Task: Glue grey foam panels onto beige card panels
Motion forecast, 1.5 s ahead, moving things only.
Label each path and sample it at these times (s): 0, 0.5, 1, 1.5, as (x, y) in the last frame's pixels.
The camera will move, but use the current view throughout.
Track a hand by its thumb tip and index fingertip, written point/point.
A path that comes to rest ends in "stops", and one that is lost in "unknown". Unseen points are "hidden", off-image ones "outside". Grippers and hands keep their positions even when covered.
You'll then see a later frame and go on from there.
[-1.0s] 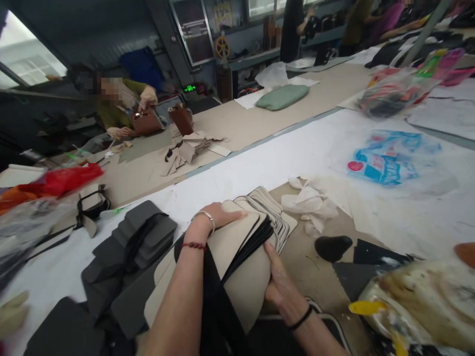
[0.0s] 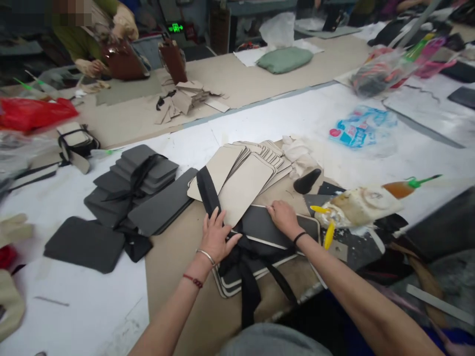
black ribbon tie: (236, 255) (160, 256) (165, 248) (165, 248)
stack of grey-on-beige glued panels: (271, 242) (262, 251) (261, 267) (255, 265)
left hand: (237, 236)/(231, 235) (125, 244)/(134, 246) (225, 300)/(221, 299) (221, 275)/(216, 277)
right hand: (267, 208)/(272, 211) (262, 211)/(266, 215) (245, 242)/(253, 245) (276, 226)/(279, 216)

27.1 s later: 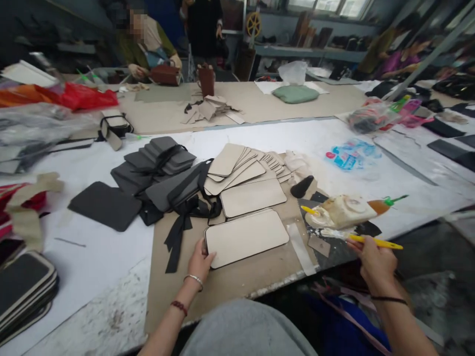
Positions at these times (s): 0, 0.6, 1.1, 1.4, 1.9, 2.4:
yellow glue brush: (364, 239) (276, 230) (225, 235) (273, 222) (256, 222) (329, 211)
left hand: (212, 251)/(203, 239) (213, 272)/(212, 254) (210, 270)/(212, 255) stops
right hand: (354, 236)/(354, 237) (274, 227)/(277, 225) (223, 226)/(229, 232) (269, 215)/(273, 222) (256, 215)/(261, 220) (323, 207)/(328, 213)

